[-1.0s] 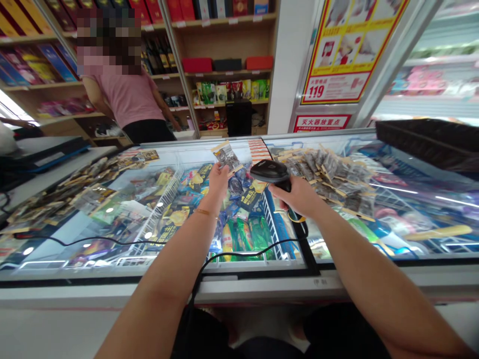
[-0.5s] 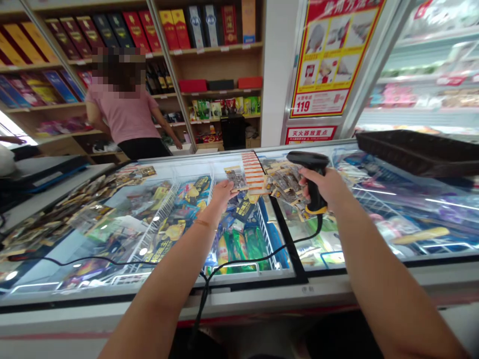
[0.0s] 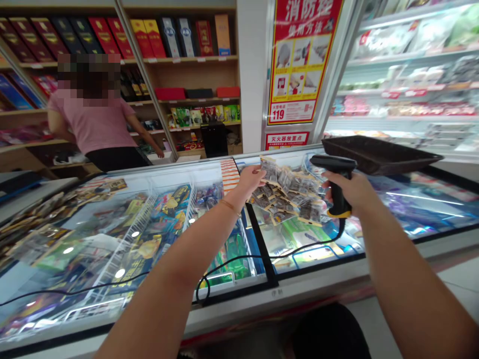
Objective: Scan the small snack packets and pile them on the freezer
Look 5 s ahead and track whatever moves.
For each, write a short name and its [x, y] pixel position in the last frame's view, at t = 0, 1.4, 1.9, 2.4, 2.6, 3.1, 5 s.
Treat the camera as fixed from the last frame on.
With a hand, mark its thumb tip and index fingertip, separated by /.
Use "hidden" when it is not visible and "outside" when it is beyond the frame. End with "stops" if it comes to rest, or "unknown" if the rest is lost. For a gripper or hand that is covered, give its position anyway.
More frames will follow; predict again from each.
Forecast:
black and yellow barcode scanner: [337, 179] [247, 196] [249, 197] [245, 199] [243, 201] [232, 209] [328, 182]
small gold-edged snack packet: hidden hidden [120, 200] [187, 196] [193, 198] [190, 194] [266, 169]
right hand: [321, 174]/[326, 179] [234, 193]/[244, 195] [233, 197]/[243, 197] [233, 200]/[241, 206] [231, 202]/[239, 207] [225, 218]/[232, 221] [311, 179]/[317, 182]

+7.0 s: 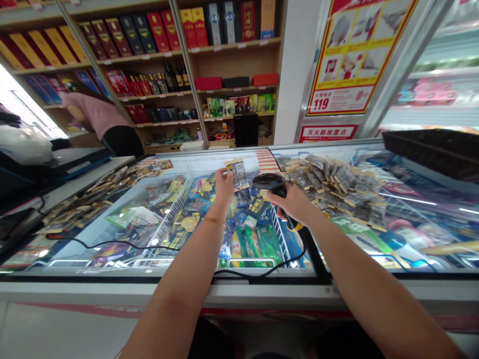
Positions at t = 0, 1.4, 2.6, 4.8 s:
black and yellow barcode scanner: [275, 191] [274, 191] [374, 171] [248, 191]
small gold-edged snack packet: [237, 175] [236, 172] [292, 160] hidden
heap of small snack packets: [97, 191] [97, 191] [97, 191] [109, 184]
left hand: [233, 173]/[228, 171] [234, 173]/[225, 171] [291, 160]/[283, 157] [176, 170]/[165, 169]
right hand: [265, 197]/[273, 200] [265, 199]/[273, 202] [354, 167]/[363, 172] [236, 191]/[245, 198]

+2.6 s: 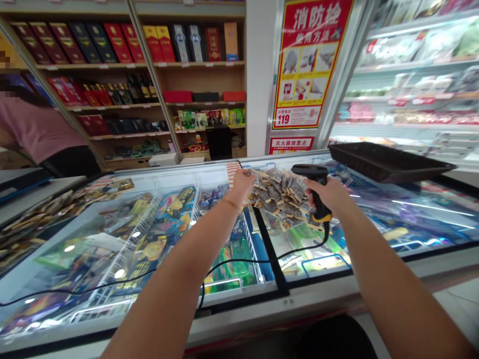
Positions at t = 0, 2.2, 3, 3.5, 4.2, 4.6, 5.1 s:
black and yellow barcode scanner: [316, 185] [213, 211] [216, 215] [210, 216] [205, 211] [225, 217] [231, 219]
heap of small snack packets: [49, 217] [38, 218] [40, 233] [82, 225] [105, 232] [90, 234] [90, 234]
small gold-edged snack packet: hidden hidden hidden hidden hidden [172, 225] [201, 205]
left hand: [255, 176]/[248, 172] [138, 191]/[125, 190] [13, 216]/[4, 212] [86, 204]/[90, 205] [121, 202]/[121, 199] [168, 231]/[168, 219] [198, 202]/[195, 200]
right hand: [301, 183]/[308, 186] [200, 213]/[210, 218] [202, 214]/[213, 221] [197, 215]/[208, 224] [193, 212]/[199, 215] [213, 220]/[220, 223] [219, 222]/[228, 225]

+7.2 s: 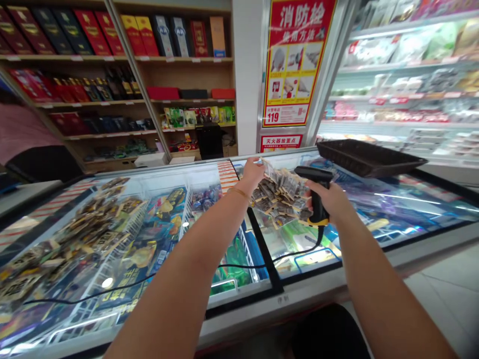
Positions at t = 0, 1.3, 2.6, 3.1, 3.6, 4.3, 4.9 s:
black and yellow barcode scanner: [317, 188] [220, 212] [218, 219] [216, 220] [215, 217] stops
small gold-edged snack packet: hidden [150, 212] [180, 228] [182, 226] [171, 196] [183, 196] [181, 190]
left hand: [268, 167]/[261, 160] [158, 224]/[155, 215] [173, 215]/[169, 212] [171, 214]/[170, 211] [171, 210]/[164, 205] [187, 205]/[182, 200] [183, 193]/[181, 197]
right hand: [303, 182]/[308, 187] [206, 215]/[216, 218] [206, 222]/[212, 225] [203, 224]/[211, 227] [203, 224]/[211, 226] [205, 222]/[211, 222] [206, 222]/[215, 225]

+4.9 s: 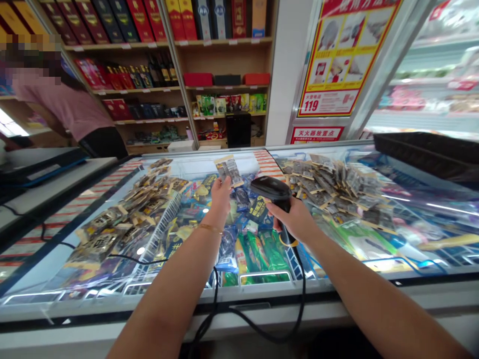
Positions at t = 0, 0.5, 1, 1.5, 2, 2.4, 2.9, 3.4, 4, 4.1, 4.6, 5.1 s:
black and yellow barcode scanner: [276, 198] [276, 199] [279, 195] [385, 180] [387, 182] [329, 175] [293, 185] [285, 193] [276, 200] [274, 201] [271, 202] [293, 192]
small gold-edged snack packet: [230, 172] [232, 168] [233, 169] [284, 159] hidden hidden hidden hidden hidden hidden hidden hidden
small gold-edged snack packet: hidden hidden hidden hidden hidden hidden [196, 185] [238, 199] [225, 177] [227, 176] [228, 176] [231, 178]
left hand: [231, 175]/[229, 179] [233, 174]/[232, 176] [233, 177]/[231, 178] [285, 160]/[279, 154] unknown
right hand: [265, 205]/[271, 211] [264, 207]/[273, 214] [268, 203]/[274, 208] [362, 174]/[366, 182] [367, 173]/[372, 181] [312, 172]/[320, 179] [279, 185]/[285, 190] [273, 195]/[280, 200] [264, 207]/[270, 208] [262, 209]/[271, 212] [262, 212]/[271, 217] [280, 195]/[287, 200]

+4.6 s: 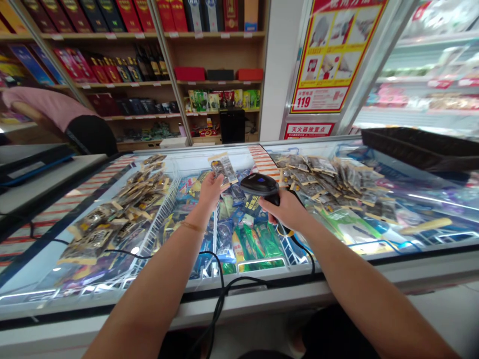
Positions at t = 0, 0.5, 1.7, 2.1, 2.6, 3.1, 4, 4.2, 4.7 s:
black and yellow barcode scanner: [266, 192] [287, 183] [311, 168] [280, 173] [281, 179] [271, 186] [268, 189] stops
small gold-edged snack packet: hidden hidden hidden [152, 175] [193, 167] [230, 181] [220, 173] stops
left hand: [226, 174]/[224, 173] [225, 171]/[224, 173] [240, 165]/[235, 160] [173, 186]/[164, 181] [182, 158]/[184, 159] [226, 182]/[222, 172] [223, 179]/[215, 174] [222, 178]/[212, 174] [222, 177]/[211, 173]
right hand: [258, 203]/[266, 207] [274, 185]/[281, 191] [297, 167]/[304, 174] [268, 174]/[273, 179] [268, 181]/[274, 186] [261, 192]/[268, 196] [259, 197]/[267, 201] [257, 199]/[266, 205] [256, 201]/[266, 205]

